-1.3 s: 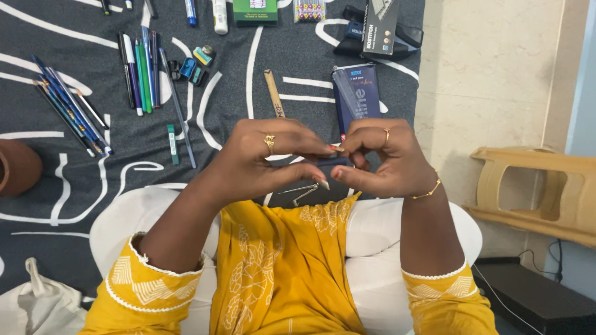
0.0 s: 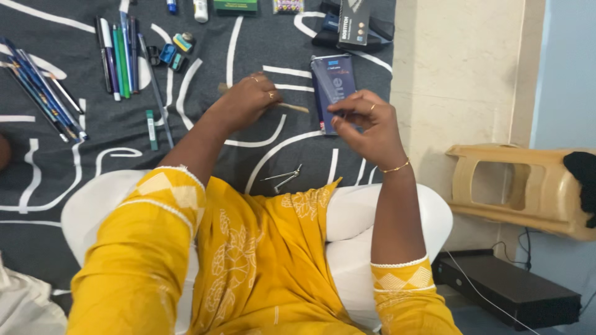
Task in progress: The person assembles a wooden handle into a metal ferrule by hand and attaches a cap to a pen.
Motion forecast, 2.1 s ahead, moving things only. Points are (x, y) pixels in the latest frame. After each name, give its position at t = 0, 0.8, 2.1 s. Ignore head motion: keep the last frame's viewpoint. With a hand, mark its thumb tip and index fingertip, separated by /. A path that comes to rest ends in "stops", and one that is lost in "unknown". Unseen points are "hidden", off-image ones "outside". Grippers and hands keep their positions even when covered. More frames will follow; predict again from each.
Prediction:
wooden stick handle: (264, 99) (334, 106) (346, 107)
dark blue cap sleeve: hidden (365, 91) (347, 107)
left hand: (275, 104)/(284, 102) (312, 120)/(319, 111) (326, 122)/(337, 137)
right hand: (334, 125)/(330, 114) (371, 90)/(361, 82) (358, 110)/(343, 99)

